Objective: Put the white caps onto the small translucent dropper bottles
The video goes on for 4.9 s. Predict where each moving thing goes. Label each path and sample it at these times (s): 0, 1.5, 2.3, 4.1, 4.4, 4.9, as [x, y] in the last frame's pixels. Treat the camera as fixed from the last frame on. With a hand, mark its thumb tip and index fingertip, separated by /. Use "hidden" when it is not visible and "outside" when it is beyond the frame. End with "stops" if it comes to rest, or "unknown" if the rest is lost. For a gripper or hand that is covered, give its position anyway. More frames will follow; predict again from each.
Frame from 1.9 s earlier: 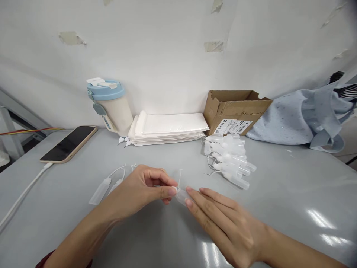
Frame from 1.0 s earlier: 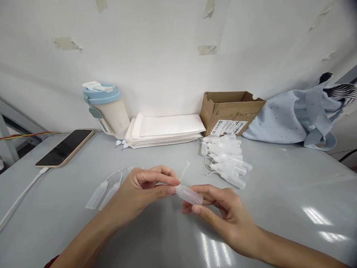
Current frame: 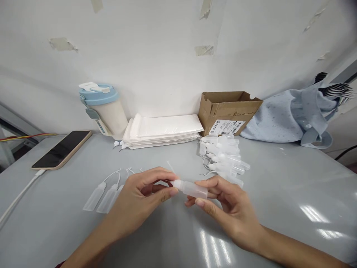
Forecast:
translucent dropper bottle: [193, 190] [193, 198] [193, 197] hidden hidden hidden
white needle cap: [176, 184] [178, 191] [179, 190] hidden hidden hidden
left hand: [177, 188]/[181, 185] [180, 188]/[181, 201] [182, 187]/[177, 206] [116, 151]/[114, 144] [112, 152]/[110, 150] [101, 157]/[97, 151]
right hand: [198, 200]/[194, 190] [197, 205]/[197, 198] [199, 204]/[195, 200] [153, 212]/[156, 192] [125, 224]/[141, 188] [128, 217]/[139, 191]

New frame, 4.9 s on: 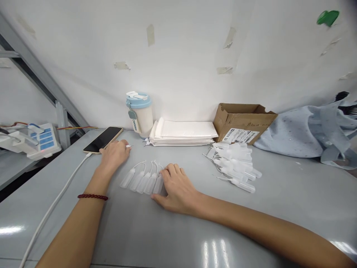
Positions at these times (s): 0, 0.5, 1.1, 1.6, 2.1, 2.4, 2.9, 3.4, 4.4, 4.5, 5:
translucent dropper bottle: [158, 185] [209, 181] [210, 182] [210, 185] [212, 186] [210, 191] [217, 195] stops
white needle cap: [128, 147] [175, 154] [201, 177] [200, 177] [202, 181] [202, 187] [207, 194] [207, 194] [208, 193] [208, 193] [208, 196]
left hand: [130, 149]/[127, 144] [175, 154]/[172, 155] [203, 177]/[202, 179] [204, 176]/[203, 178] [206, 181]/[204, 183] [206, 185]/[201, 194] [209, 196]/[208, 198] [211, 191]/[207, 203] [213, 192]/[208, 202] [213, 192]/[209, 202] [214, 201]/[213, 202]
right hand: [152, 198]/[160, 180] [211, 190]/[200, 170] [210, 189]/[203, 177] [209, 192]/[206, 185] [209, 189]/[211, 189] [210, 198]/[208, 194] [212, 195]/[217, 190] [215, 204]/[219, 195] [214, 196]/[218, 188] [214, 199]/[218, 190] [214, 202]/[217, 192]

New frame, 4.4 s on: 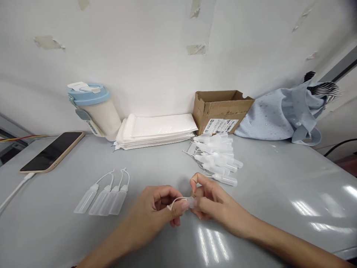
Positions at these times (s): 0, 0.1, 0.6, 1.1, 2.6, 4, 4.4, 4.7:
translucent dropper bottle: [196, 203] [197, 203] [197, 206] [198, 204] [189, 191] [214, 155] hidden hidden
white needle cap: [186, 203] [186, 203] [185, 206] [186, 203] [176, 189] hidden hidden hidden
translucent dropper bottle: [226, 179] [226, 179] [226, 179] [226, 179] [226, 179] [226, 179] [226, 179] [227, 202]
left hand: [190, 202]/[187, 213] [190, 201]/[187, 213] [192, 211]/[192, 212] [191, 208]/[194, 213] [179, 188]/[180, 196] [109, 150]/[114, 145] [116, 151]/[118, 145] [114, 151]/[116, 148]
right hand: [192, 205]/[197, 194] [192, 208]/[196, 197] [193, 212]/[195, 200] [193, 213]/[197, 201] [188, 201]/[186, 188] [210, 154]/[205, 148] [208, 157]/[203, 153] [221, 209]/[213, 194]

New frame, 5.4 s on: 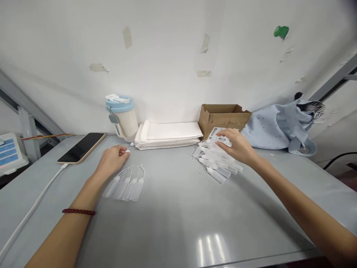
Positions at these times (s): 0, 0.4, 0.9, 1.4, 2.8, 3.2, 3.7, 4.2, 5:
translucent dropper bottle: [137, 191] [137, 191] [138, 189] [188, 183] [194, 183] [193, 186] [193, 185] stops
white needle cap: [128, 151] [127, 150] [130, 148] [171, 177] [186, 180] [185, 183] stops
left hand: [130, 151]/[128, 147] [129, 150]/[126, 147] [132, 148]/[129, 145] [172, 177]/[171, 177] [186, 182]/[190, 182] [186, 186]/[188, 192] [188, 183]/[183, 197] [188, 179]/[183, 197] [189, 185]/[188, 196]
right hand: [217, 142]/[216, 139] [152, 195]/[154, 180] [129, 207]/[141, 183] [193, 194]/[180, 173] [194, 186]/[187, 178] [194, 191]/[185, 181] [193, 186]/[185, 175] [191, 188]/[192, 184] [192, 189]/[188, 184]

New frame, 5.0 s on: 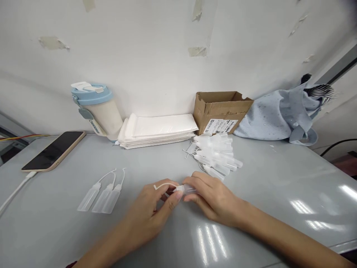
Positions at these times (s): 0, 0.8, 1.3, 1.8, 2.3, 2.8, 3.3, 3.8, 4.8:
translucent dropper bottle: [189, 190] [218, 138] [221, 133] hidden hidden hidden hidden hidden hidden
white needle cap: [179, 189] [208, 134] hidden hidden hidden hidden hidden hidden hidden
translucent dropper bottle: [112, 199] [112, 199] [112, 199] [112, 199] [110, 199] [132, 192] [189, 182] [182, 188] [190, 193]
white needle cap: hidden hidden [116, 143] [116, 144] [113, 151] [110, 146] [170, 181] [177, 186] [179, 190]
left hand: [182, 191]/[181, 205] [148, 162]/[150, 165] [110, 146]/[107, 144] [116, 147]/[115, 142] [115, 149]/[108, 153] [112, 144]/[106, 151] [179, 184]/[176, 183] [178, 187]/[177, 202] [180, 192]/[185, 193]
right hand: [185, 197]/[181, 189] [216, 143]/[210, 138] [222, 138]/[219, 126] [176, 177]/[172, 168] [89, 224]/[120, 190] [126, 209]/[131, 184] [186, 188]/[178, 174] [188, 190]/[177, 183] [186, 196]/[183, 181]

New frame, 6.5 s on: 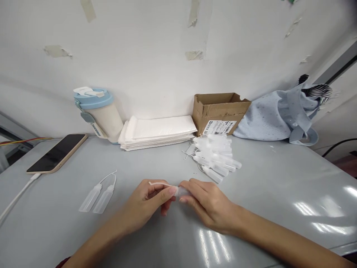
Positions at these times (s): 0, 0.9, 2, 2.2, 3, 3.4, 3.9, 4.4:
translucent dropper bottle: [184, 192] [198, 172] [221, 153] [218, 154] hidden hidden hidden hidden
white needle cap: [175, 191] [187, 170] hidden hidden hidden hidden hidden hidden
translucent dropper bottle: [103, 199] [103, 199] [103, 199] [103, 199] [103, 200] [114, 195] [104, 210] [107, 216]
white needle cap: hidden hidden [121, 149] [121, 153] [114, 155] [122, 152] [127, 150] [125, 149]
left hand: [177, 187]/[168, 208] [166, 185]/[167, 191] [126, 152]/[124, 148] [125, 153]/[120, 154] [115, 157]/[116, 156] [124, 153]/[122, 156] [131, 152]/[128, 153] [129, 151]/[128, 153]
right hand: [183, 198]/[178, 195] [194, 172]/[189, 173] [213, 149]/[209, 147] [211, 151]/[207, 149] [74, 234]/[109, 193] [115, 201]/[125, 189] [79, 235]/[116, 198] [79, 253]/[107, 208]

